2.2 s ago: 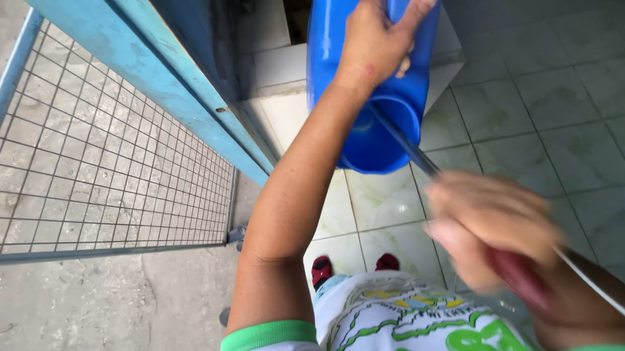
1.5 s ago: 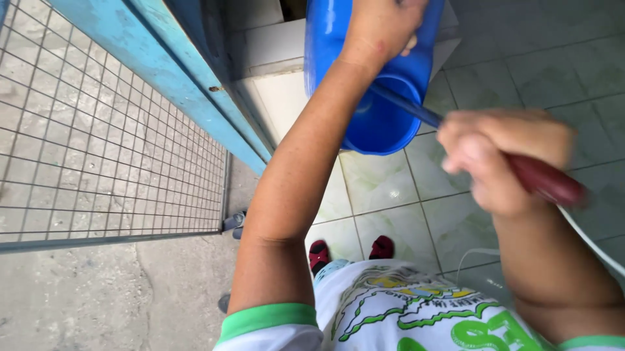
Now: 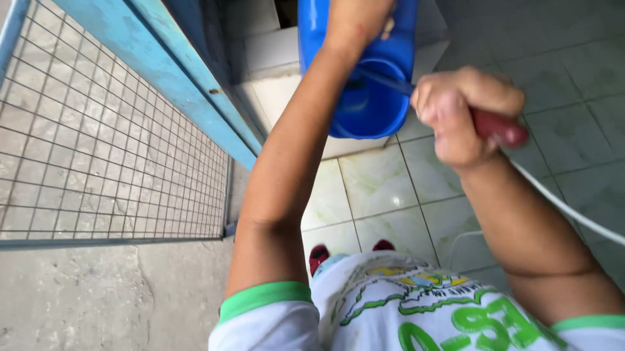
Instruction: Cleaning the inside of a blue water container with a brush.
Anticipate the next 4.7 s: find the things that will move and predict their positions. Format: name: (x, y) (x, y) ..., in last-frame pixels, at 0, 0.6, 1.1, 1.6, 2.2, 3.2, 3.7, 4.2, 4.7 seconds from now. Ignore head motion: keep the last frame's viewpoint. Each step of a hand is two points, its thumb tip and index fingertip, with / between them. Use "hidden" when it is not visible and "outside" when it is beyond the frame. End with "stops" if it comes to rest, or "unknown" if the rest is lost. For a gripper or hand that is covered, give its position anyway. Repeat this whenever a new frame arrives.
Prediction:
blue plastic water container: (363, 54) (367, 69) (429, 45) (406, 32) (379, 17) outside outside outside outside
long brush with red handle: (405, 90) (439, 122) (460, 107) (474, 73) (449, 102) (413, 18) (405, 28) (406, 28) (415, 49)
left hand: outside/(390, 17) (406, 20)/(398, 39) (512, 8)/(498, 20) unknown
right hand: (442, 103)/(433, 124) (525, 122)/(494, 144) (501, 128)/(469, 129) (529, 66)/(495, 76) (484, 130)/(477, 149) (424, 34)/(420, 42) (407, 27)/(406, 32) (409, 46)/(410, 45) (428, 69)/(429, 75)

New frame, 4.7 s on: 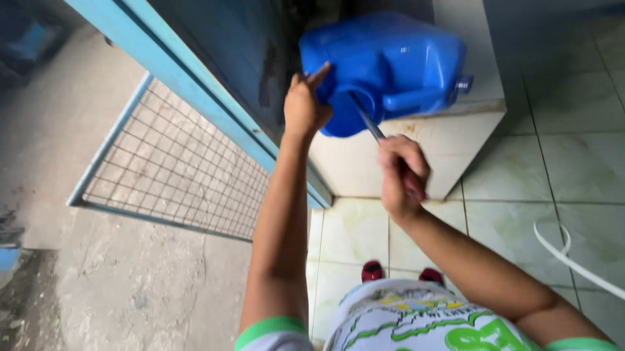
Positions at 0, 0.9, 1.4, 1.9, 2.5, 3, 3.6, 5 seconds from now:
blue plastic water container: (383, 70) (384, 76) (378, 85) (390, 77) (435, 79) (440, 90) (423, 88) (408, 95)
long brush with red handle: (374, 130) (366, 138) (354, 164) (388, 130) (384, 121) (379, 147) (385, 140) (385, 140)
left hand: (323, 107)/(333, 63) (321, 114)/(334, 71) (326, 108)/(334, 65) (360, 97)/(360, 49) (373, 75)/(376, 49) (367, 99)/(368, 80) (357, 109)/(359, 88) (360, 115)/(361, 97)
right hand: (385, 147)/(385, 152) (359, 173)/(360, 164) (356, 186)/(360, 186) (381, 165)/(378, 168) (357, 163)/(378, 166) (372, 222)/(385, 207) (360, 215)/(381, 204) (406, 174)/(407, 186)

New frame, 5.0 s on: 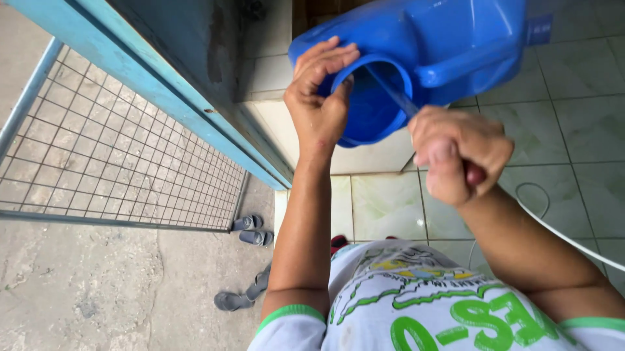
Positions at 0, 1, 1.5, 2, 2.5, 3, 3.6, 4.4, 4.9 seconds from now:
blue plastic water container: (410, 54) (412, 53) (421, 55) (430, 45) (432, 76) (428, 68) (438, 76) (444, 78) (452, 79)
long brush with red handle: (405, 105) (407, 96) (412, 139) (418, 123) (391, 145) (387, 141) (399, 153) (416, 147) (431, 135)
left hand: (352, 80)/(357, 57) (349, 72)/(359, 50) (357, 89)/(370, 66) (362, 90)/(373, 69) (358, 99)/(367, 77) (363, 101)/(372, 82) (366, 99)/(376, 78) (368, 93)/(376, 73) (371, 88)/(381, 68)
right hand: (439, 144)/(428, 158) (459, 85)/(440, 120) (387, 108)/(397, 127) (378, 161)/(399, 178) (348, 181)/(364, 196) (339, 182)/(357, 196) (348, 196)/(365, 205) (386, 165)/(399, 177) (410, 167)/(412, 181)

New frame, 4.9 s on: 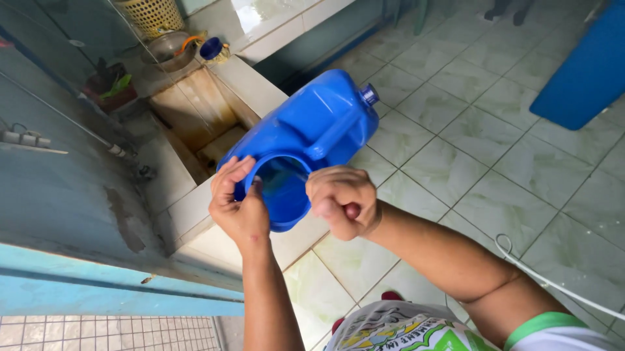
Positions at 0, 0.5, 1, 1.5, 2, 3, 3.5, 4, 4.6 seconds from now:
blue plastic water container: (301, 141) (296, 141) (326, 167) (332, 179) (312, 172) (241, 150) (230, 144) (238, 145) (248, 171)
long brush with red handle: (308, 180) (302, 202) (297, 220) (324, 177) (341, 95) (287, 94) (295, 107) (291, 99) (314, 152)
left hand: (259, 179)/(255, 163) (262, 178)/(256, 163) (277, 191)/(274, 174) (275, 153)/(283, 138) (297, 65)/(304, 47) (270, 150)/(233, 145) (215, 139)/(210, 131) (221, 143)/(222, 138) (229, 188)/(230, 186)
right hand: (312, 207)/(322, 214) (306, 258)/(321, 249) (335, 274)/(329, 261) (328, 192)/(328, 166) (344, 137)/(351, 136) (259, 150)/(259, 156) (286, 133)/(310, 109) (295, 39)/(321, 20) (367, 153)/(352, 165)

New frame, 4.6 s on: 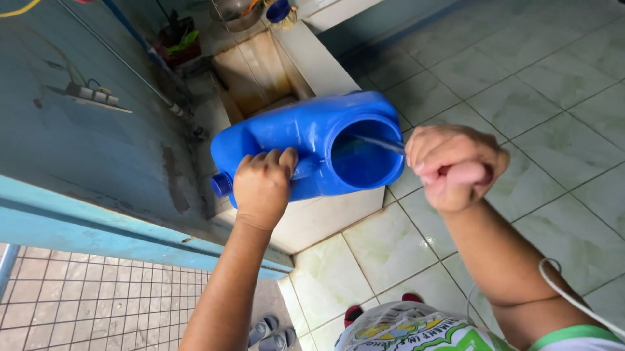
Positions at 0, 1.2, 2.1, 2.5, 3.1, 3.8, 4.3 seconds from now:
blue plastic water container: (308, 148) (313, 142) (329, 131) (321, 131) (279, 140) (280, 141) (283, 145)
long brush with red handle: (393, 147) (407, 142) (400, 147) (396, 138) (364, 117) (345, 142) (354, 147)
left hand: (286, 162)/(288, 160) (308, 172)/(309, 171) (334, 134)/(331, 116) (302, 115)/(310, 107) (250, 123)/(256, 117) (257, 127)/(263, 122) (259, 126)/(262, 123)
right hand: (457, 161)/(429, 168) (462, 121)/(445, 153) (500, 99)/(444, 130) (471, 106)/(432, 128) (441, 49)/(408, 98) (395, 87)/(381, 124) (412, 90)/(389, 131)

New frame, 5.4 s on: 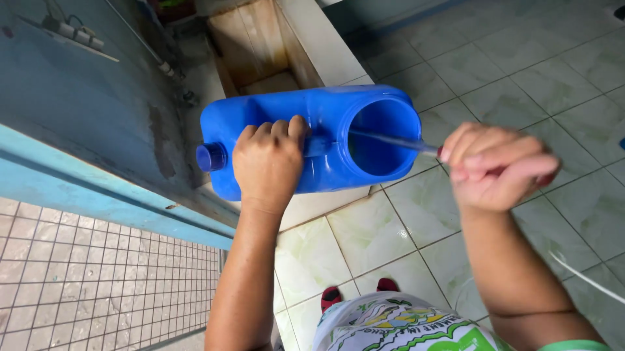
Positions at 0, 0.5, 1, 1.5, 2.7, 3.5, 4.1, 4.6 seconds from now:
blue plastic water container: (308, 141) (312, 137) (295, 112) (293, 101) (307, 110) (311, 111) (310, 112) (305, 111)
long brush with red handle: (420, 147) (423, 145) (351, 141) (363, 125) (385, 113) (378, 100) (389, 99) (379, 106)
left hand: (292, 127)/(291, 131) (300, 128)/(293, 137) (275, 54)/(271, 43) (273, 85)/(251, 63) (305, 29)/(286, 38) (296, 26)/(280, 45) (299, 21)/(283, 43) (297, 25)/(284, 40)
right hand: (535, 172)/(473, 169) (524, 187)/(471, 180) (357, 152)/(357, 152) (375, 129)/(374, 134) (419, 45)/(402, 91) (408, 47)/(391, 77) (429, 3)/(405, 63) (395, 20)/(385, 74)

